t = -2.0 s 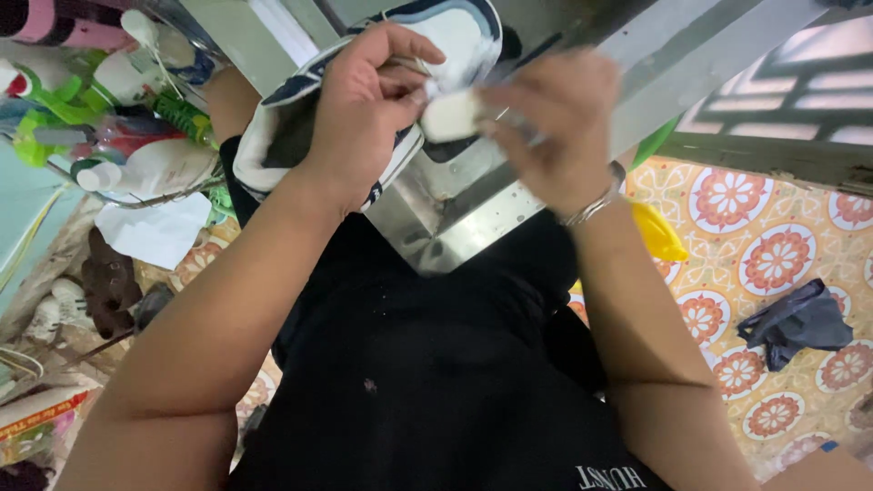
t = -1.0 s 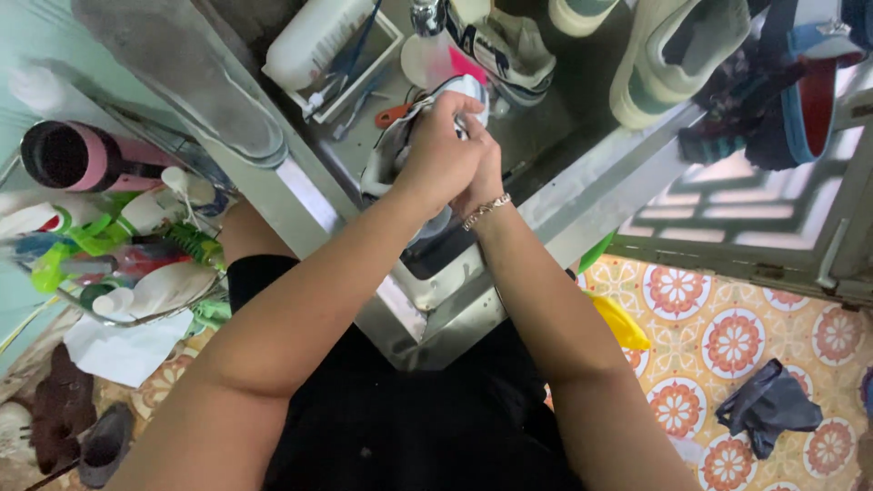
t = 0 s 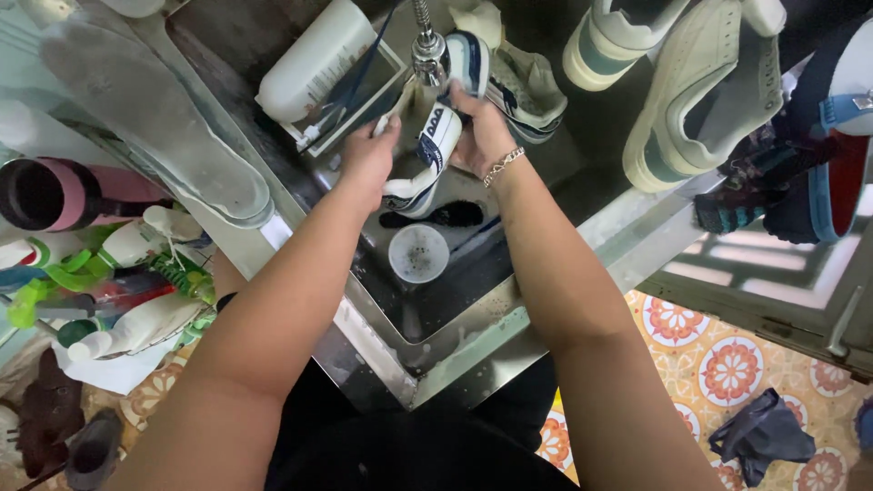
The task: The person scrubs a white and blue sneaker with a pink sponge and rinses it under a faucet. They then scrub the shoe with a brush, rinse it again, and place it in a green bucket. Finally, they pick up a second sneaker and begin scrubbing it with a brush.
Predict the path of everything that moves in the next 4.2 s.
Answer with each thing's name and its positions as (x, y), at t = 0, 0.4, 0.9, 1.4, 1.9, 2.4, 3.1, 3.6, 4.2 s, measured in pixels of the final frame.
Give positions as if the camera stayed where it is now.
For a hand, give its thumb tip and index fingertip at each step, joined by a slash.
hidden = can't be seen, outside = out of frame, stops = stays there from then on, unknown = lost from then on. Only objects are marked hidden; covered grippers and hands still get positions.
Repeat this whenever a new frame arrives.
white and blue sneaker: (434, 134) (431, 110) (425, 151) (433, 151) (457, 129) (475, 114) (497, 118) (462, 165) (630, 282)
left hand: (398, 121)/(402, 122) (394, 110)/(388, 101) (402, 154)/(404, 156) (405, 154)/(409, 159) (419, 131)/(421, 132) (423, 125)/(427, 133) (466, 121)/(479, 123) (429, 139)/(472, 122) (643, 219)/(651, 183)
right hand: (454, 87)/(442, 100) (463, 87)/(447, 76) (428, 139)/(420, 141) (427, 147)/(433, 139) (463, 130)/(475, 121) (502, 103)/(526, 67) (509, 143)/(547, 112) (441, 236)/(516, 202) (645, 393)/(617, 347)

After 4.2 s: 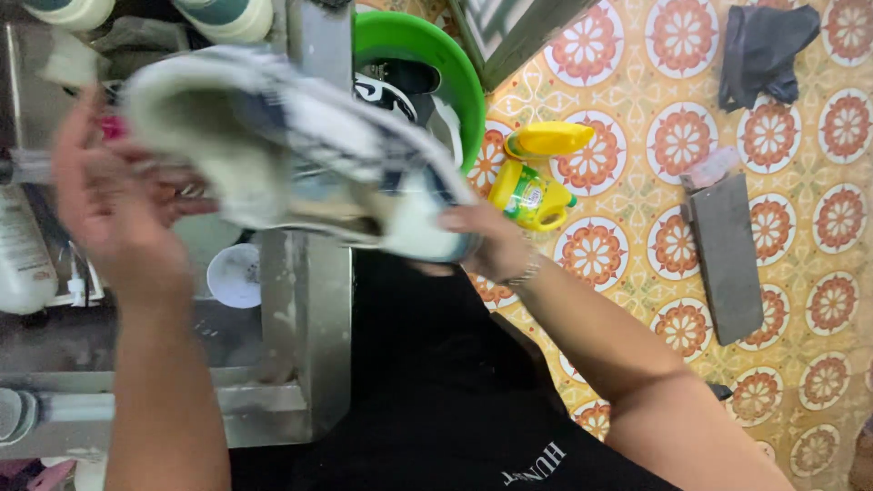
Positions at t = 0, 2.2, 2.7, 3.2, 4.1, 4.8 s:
white and blue sneaker: (307, 153) (400, 131) stops
black slip-on shoe: (402, 75) (378, 120) (420, 87) (407, 105) (428, 76) (568, 18)
right hand: (445, 221)/(414, 196) (403, 134)/(404, 129) (423, 104)/(425, 103) (451, 115)/(427, 107) (467, 105)/(454, 91) (570, 34)/outside

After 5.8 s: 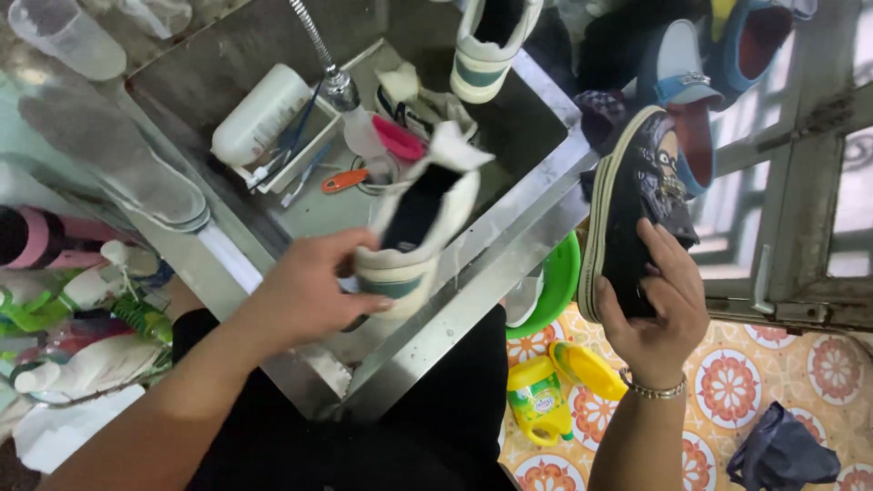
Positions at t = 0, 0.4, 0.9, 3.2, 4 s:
black slip-on shoe: (638, 211) (588, 159) (601, 147) (525, 105) (525, 105)
white sneaker with green heel: (420, 225) (312, 157) (357, 99) hidden (350, 96)
left hand: (393, 305)/(385, 253) (302, 222)/(290, 181) (323, 155)/(320, 120) (472, 346)/(441, 270) (367, 192)/(356, 170)
right hand: (604, 276)/(645, 298) (557, 220)/(589, 232) (555, 206)/(574, 192) (509, 260)/(510, 256) (379, 171)/(375, 154)

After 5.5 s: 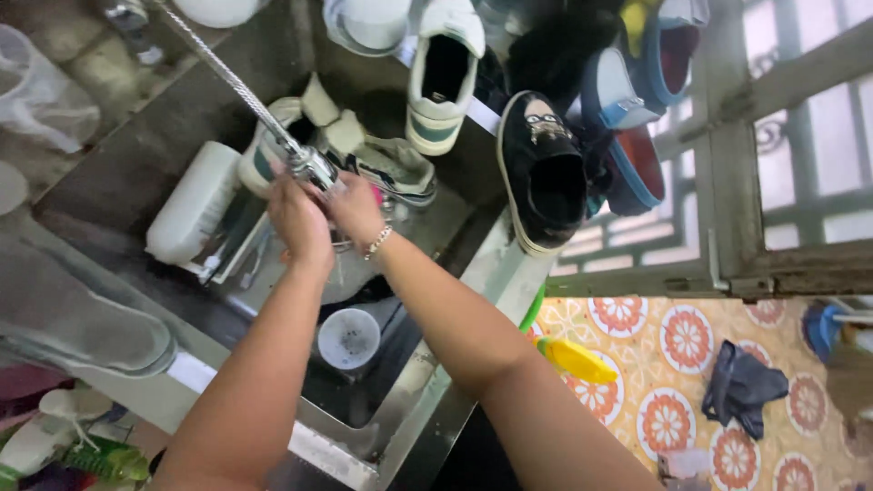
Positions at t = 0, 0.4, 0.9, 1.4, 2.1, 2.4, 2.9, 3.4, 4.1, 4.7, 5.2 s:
white and blue sneaker: (389, 166) (389, 166) (389, 166) (389, 166) (353, 173) (366, 192) (319, 250) (307, 265) (303, 256) (294, 293) (296, 299)
flexible chrome faucet: (314, 169) (304, 183) (301, 189) (278, 182) (294, 190) (305, 178) (314, 163) (301, 180) stops
left hand: (276, 171)/(304, 185) (253, 167)/(294, 175) (305, 159)/(311, 171) (302, 166)/(293, 170) (283, 164)/(296, 166) (297, 176)/(294, 162) (316, 172)/(304, 145) (332, 196)/(356, 208) (319, 191)/(330, 196) (327, 216)/(330, 216) (281, 217)/(317, 224)
right hand: (316, 190)/(313, 185) (372, 174)/(359, 140) (352, 182)/(345, 172) (329, 218)/(307, 208) (384, 188)/(388, 162) (381, 190)/(393, 180) (369, 194)/(373, 196) (357, 194)/(360, 189) (345, 199)/(358, 221) (347, 199)/(338, 208) (349, 201)/(346, 195)

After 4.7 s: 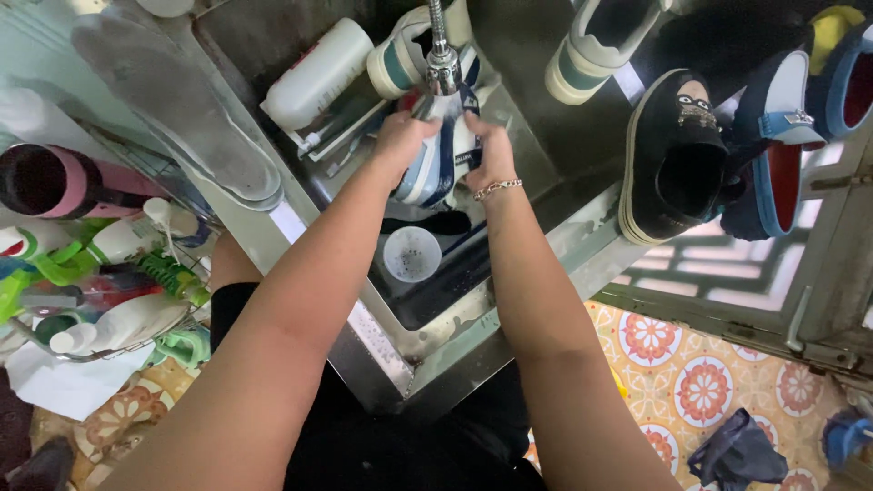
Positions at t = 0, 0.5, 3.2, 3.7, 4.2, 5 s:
white and blue sneaker: (439, 143) (426, 155) (467, 161) (470, 158) (474, 167) (474, 149)
left hand: (437, 121)/(437, 124) (396, 106)/(417, 130) unknown
right hand: (467, 109)/(453, 116) (463, 115)/(459, 111) (489, 150)/(511, 131) (504, 152)/(502, 113) (516, 157)/(520, 168) (495, 150)/(478, 149)

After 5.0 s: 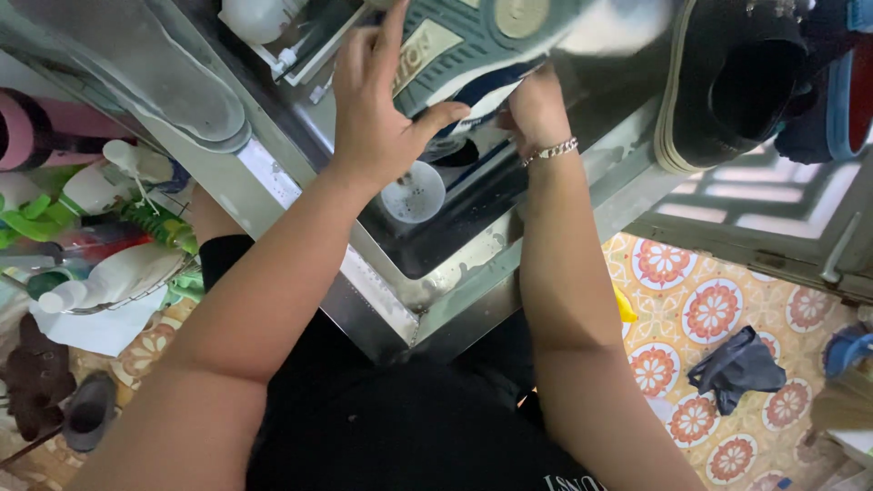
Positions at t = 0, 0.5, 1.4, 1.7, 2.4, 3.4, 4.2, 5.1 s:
white and blue sneaker: (477, 55) (488, 114) (436, 124) (409, 95) (405, 91) (399, 126) (455, 187) (461, 194)
black scrubbing brush: (450, 150) (450, 150) hidden hidden hidden hidden (519, 232) (561, 205)
left hand: (460, 116)/(399, 4) (437, 126)/(413, 59) (402, 69)/(434, 92) (351, 58)/(396, 62) (341, 75)/(385, 60) (355, 57)/(402, 50) (452, 132)/(477, 148) (451, 139)/(481, 152)
right hand: (504, 58)/(483, 58) (540, 31)/(459, 25) (556, 129)/(549, 151) (443, 119)/(442, 107) (440, 110)/(430, 75) (429, 167)/(420, 133) (536, 241)/(528, 209) (544, 220)/(557, 207)

